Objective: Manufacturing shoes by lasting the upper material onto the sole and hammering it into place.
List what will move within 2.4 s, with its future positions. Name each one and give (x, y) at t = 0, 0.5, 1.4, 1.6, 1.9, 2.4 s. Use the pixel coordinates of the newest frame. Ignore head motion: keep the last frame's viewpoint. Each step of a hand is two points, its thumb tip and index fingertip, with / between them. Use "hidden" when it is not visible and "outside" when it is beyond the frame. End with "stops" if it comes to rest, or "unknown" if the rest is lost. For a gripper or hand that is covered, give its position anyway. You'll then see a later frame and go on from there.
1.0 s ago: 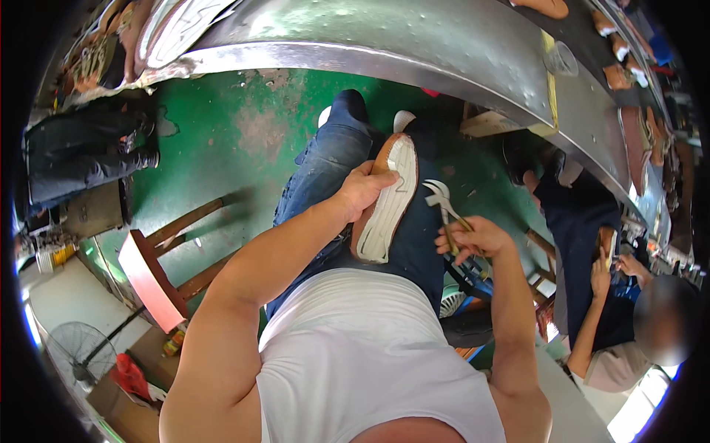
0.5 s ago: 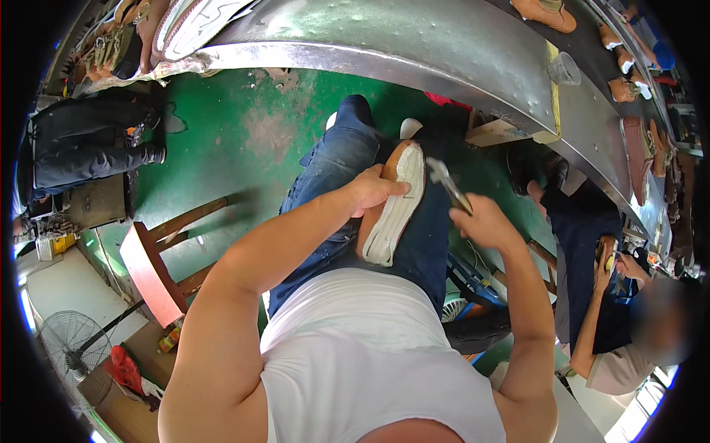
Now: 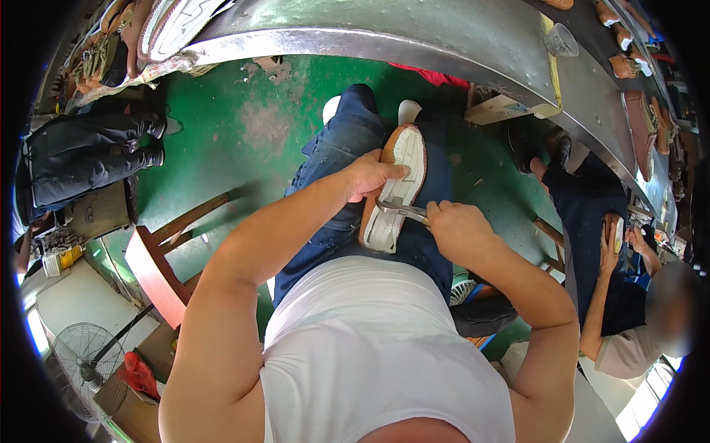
tan shoe with white insole: (394, 188) (398, 190) (386, 186) (370, 111) outside outside
metal lasting pliers: (413, 213) (418, 239) (440, 206) (444, 210) (443, 202) (448, 199)
brown shoe with white insole: (183, 24) (183, 24) (183, 24) (183, 24) (183, 24) outside
left hand: (413, 171)/(401, 162) (403, 198)/(389, 158) (375, 203)/(374, 174) (338, 137)/(349, 93) outside outside
right hand: (437, 229)/(437, 209) (432, 253)/(434, 242) (435, 218)/(434, 225) (444, 221)/(433, 228) (446, 214)/(432, 224) (455, 207)/(436, 218)

